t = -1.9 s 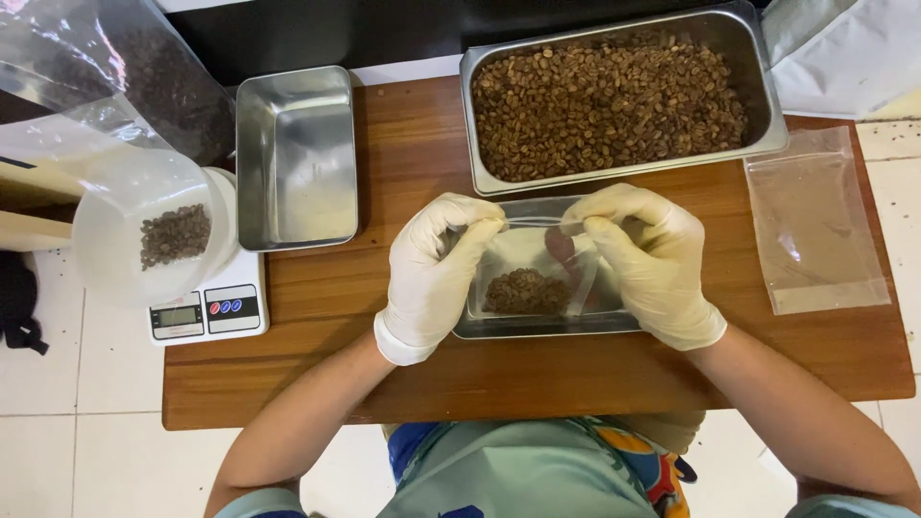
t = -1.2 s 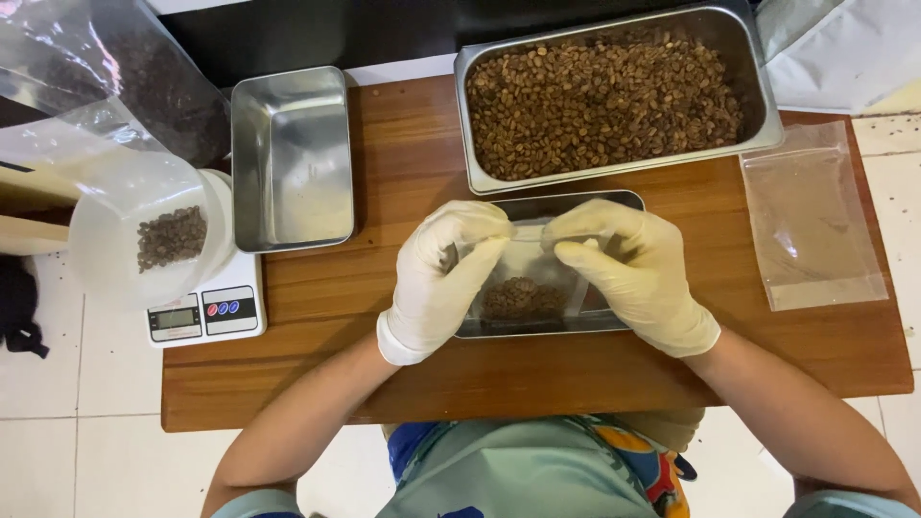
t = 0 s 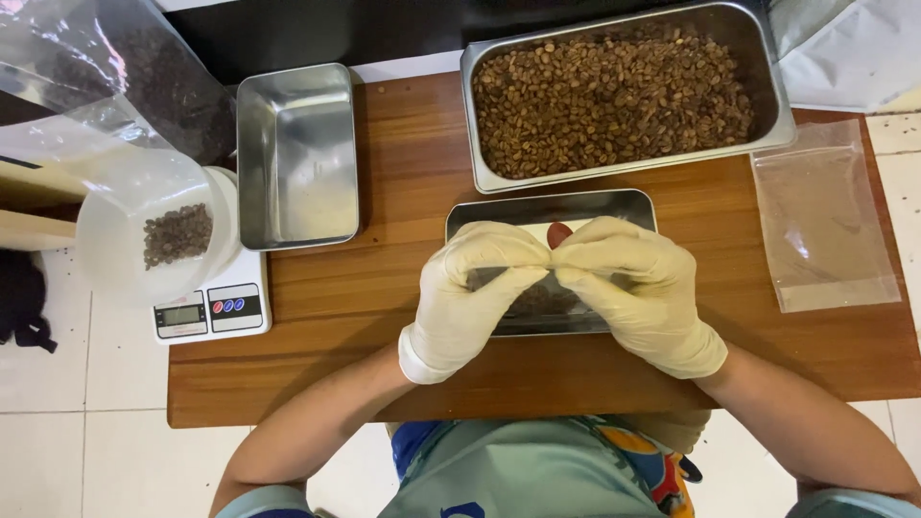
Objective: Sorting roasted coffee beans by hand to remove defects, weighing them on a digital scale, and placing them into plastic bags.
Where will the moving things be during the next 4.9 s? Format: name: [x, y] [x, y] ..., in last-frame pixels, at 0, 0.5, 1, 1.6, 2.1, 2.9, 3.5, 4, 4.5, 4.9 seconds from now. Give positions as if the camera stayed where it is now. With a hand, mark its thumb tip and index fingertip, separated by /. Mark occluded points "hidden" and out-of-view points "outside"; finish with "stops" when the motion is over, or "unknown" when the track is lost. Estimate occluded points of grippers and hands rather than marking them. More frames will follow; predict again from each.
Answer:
small zip bag of brown coffee beans: [544, 292] [546, 294] [547, 268] [547, 227] [555, 210] [566, 194] [601, 223] [611, 205] outside [883, 104]
small zip bag of dark coffee beans: [141, 194] [141, 194] [141, 194] [141, 194] [127, 192] [218, 189] [577, 222] [593, 199] outside [911, 105]
left hand: [547, 269]/[537, 265] [557, 279]/[546, 277] [547, 262]/[559, 248] [494, 243]/[471, 171] [101, 158]/[6, 148] [115, 208]/[131, 214] [554, 176]/[507, 111] [574, 214]/[428, 83] [477, 324]/[471, 237] [512, 370]/[460, 328]
right hand: [558, 274]/[557, 263] [553, 286]/[554, 267] [582, 242]/[585, 206] [555, 235]/[543, 225] [556, 221]/[543, 214] [580, 204]/[558, 195] [633, 209]/[565, 206] [594, 221]/[580, 203] outside outside

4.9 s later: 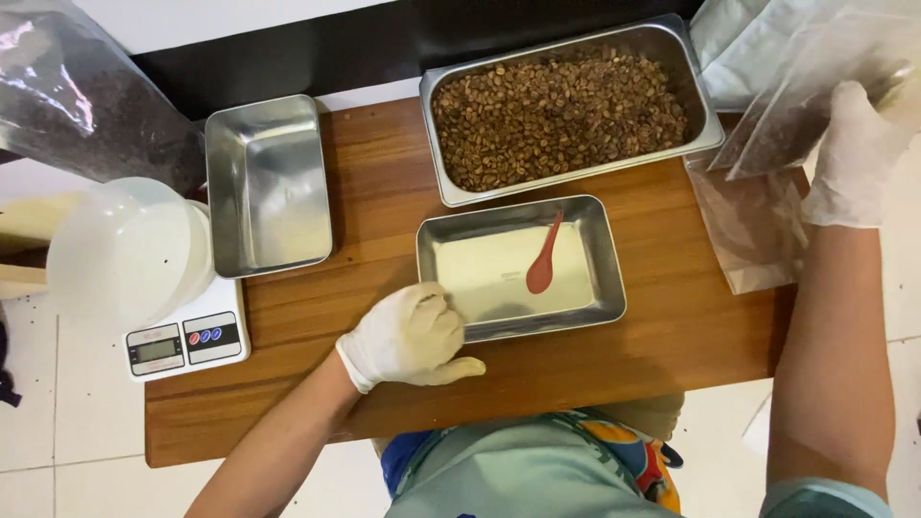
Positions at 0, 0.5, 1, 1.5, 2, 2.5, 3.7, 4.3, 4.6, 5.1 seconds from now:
small zip bag of brown coffee beans: [792, 104] [785, 106] [742, 133] stops
small zip bag of dark coffee beans: [813, 104] [806, 117] [761, 142] stops
shallow steel tray: [521, 269] [488, 261] [483, 266] [435, 258] [436, 255] [439, 260] [390, 216] [383, 166] stops
red plastic spoon: [544, 262] [544, 262] [544, 262] [435, 290] [417, 284] [451, 344] [396, 382] [405, 330] [398, 329] [396, 330]
left hand: [490, 371]/[439, 337] [457, 330]/[426, 288] [463, 337]/[429, 320] [411, 284]/[371, 238] [400, 266]/[385, 209] [371, 232]/[330, 189] [340, 225]/[325, 224] [372, 249]/[272, 175] [386, 257]/[307, 175] [236, 290]/[163, 295]
right hand: [841, 86]/[851, 51] [823, 99]/[851, 68] [602, 223]/[583, 198] [491, 281]/[494, 288] [477, 276]/[481, 288] [485, 351]/[501, 328] [416, 357]/[399, 341] [427, 319]/[376, 288] [407, 312]/[370, 287] [422, 308]/[376, 292]

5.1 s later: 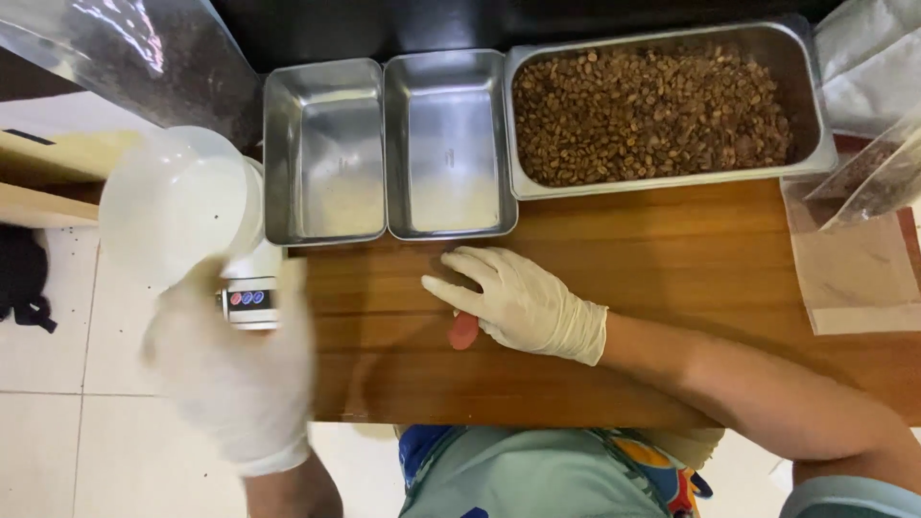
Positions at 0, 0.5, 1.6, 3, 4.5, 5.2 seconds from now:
red plastic spoon: [463, 329] [463, 329] [487, 293] [757, 312] [713, 334] [718, 378]
white digital scale with plastic bowl: [207, 239] [211, 242] [204, 324] [637, 302] [614, 307] [620, 307]
left hand: [294, 260]/[221, 256] [298, 289]/[186, 295] [310, 369]/[173, 360] [634, 395]/[560, 306] [597, 357]/[515, 259] [591, 378]/[537, 273]
right hand: [471, 301]/[430, 280] [476, 306]/[432, 281] [519, 290]/[473, 261] [743, 301]/[712, 295] [703, 317]/[676, 286] [710, 360]/[690, 333]

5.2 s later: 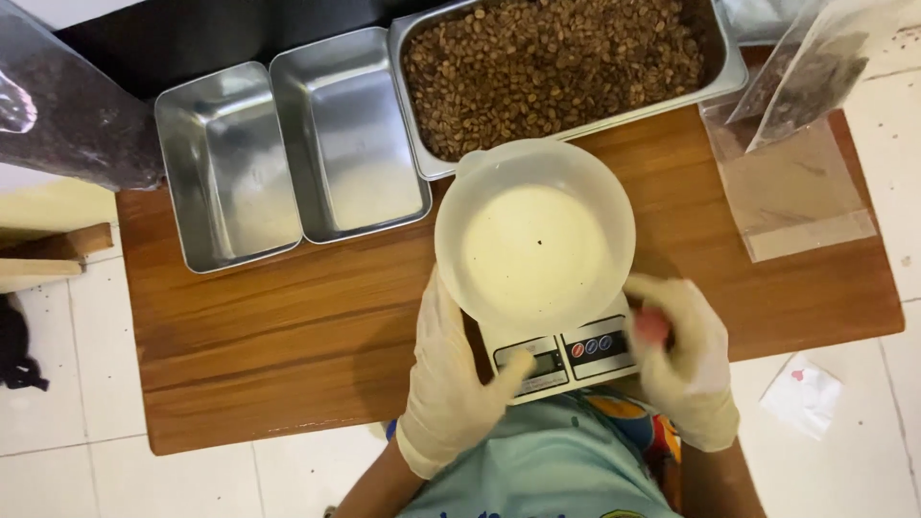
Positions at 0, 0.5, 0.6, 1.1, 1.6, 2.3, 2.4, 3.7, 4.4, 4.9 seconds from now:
red plastic spoon: [651, 327] [588, 400] [596, 402] [745, 277] [679, 111] [640, 129] [639, 129] [710, 407] [645, 410] [588, 76]
left hand: [523, 350]/[451, 255] [561, 386]/[481, 281] [550, 398]/[479, 284] [435, 292]/[376, 212] [448, 286]/[427, 182] [445, 289]/[436, 187] [446, 289]/[439, 186] [428, 283]/[436, 195] [427, 278]/[432, 190] [430, 282]/[440, 194]
right hand: [639, 311]/[620, 286] [567, 412]/[572, 340] [577, 389]/[571, 338] [749, 251]/[721, 199] [693, 95]/[689, 36] [630, 91]/[643, 69] [653, 97]/[642, 67] [707, 426]/[654, 320] [634, 376]/[629, 346] [668, 103]/[634, 70]

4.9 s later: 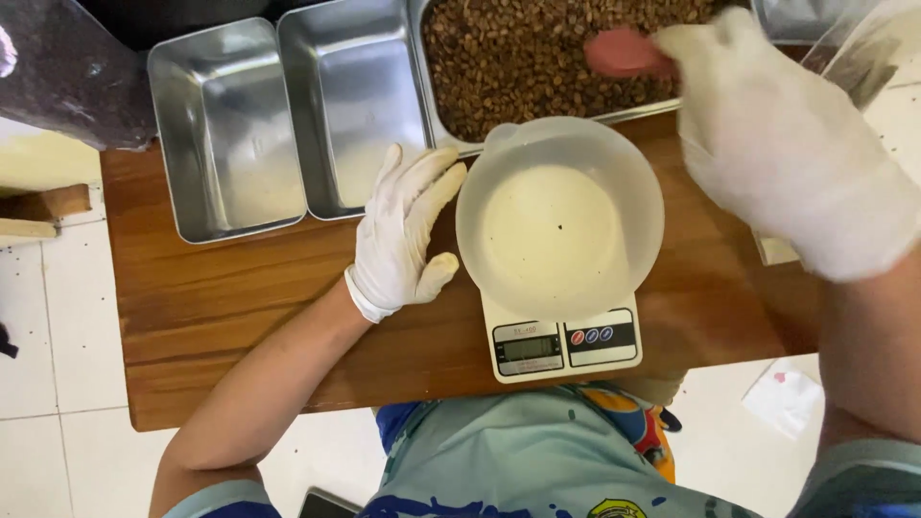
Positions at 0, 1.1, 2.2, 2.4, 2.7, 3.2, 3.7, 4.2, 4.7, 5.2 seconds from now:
red plastic spoon: [627, 55] [625, 44] [556, 169] [538, 178] [600, 32] [587, 46] [574, 58] [563, 159] outside [575, 50]
right hand: [710, 90]/[677, 52] [667, 22]/[687, 38] [599, 129]/[608, 155] [591, 156]/[585, 163] [657, 13]/[649, 27] [615, 33]/[616, 54] [599, 43]/[591, 66] [612, 129]/[596, 147] outside [591, 47]/[582, 49]

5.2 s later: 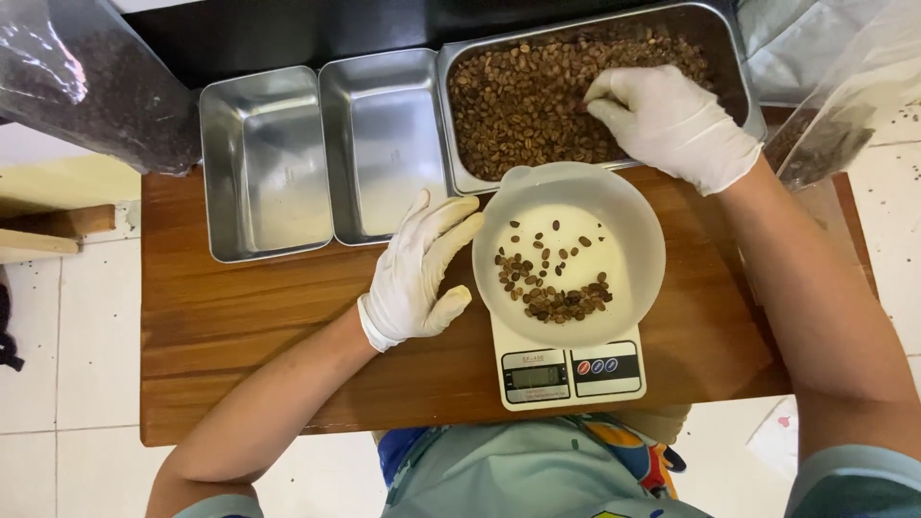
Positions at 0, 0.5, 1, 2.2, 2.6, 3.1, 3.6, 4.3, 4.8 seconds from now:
red plastic spoon: [581, 105] [581, 113] [577, 142] hidden hidden [587, 105] [557, 213] [541, 115] hidden
right hand: [596, 103]/[587, 105] [601, 102]/[591, 119] [610, 124]/[606, 150] [603, 96]/[601, 99] [599, 98]/[594, 115] [614, 89]/[607, 108] [611, 179]/[591, 188] [587, 101]/[574, 102] [596, 99]/[589, 110]

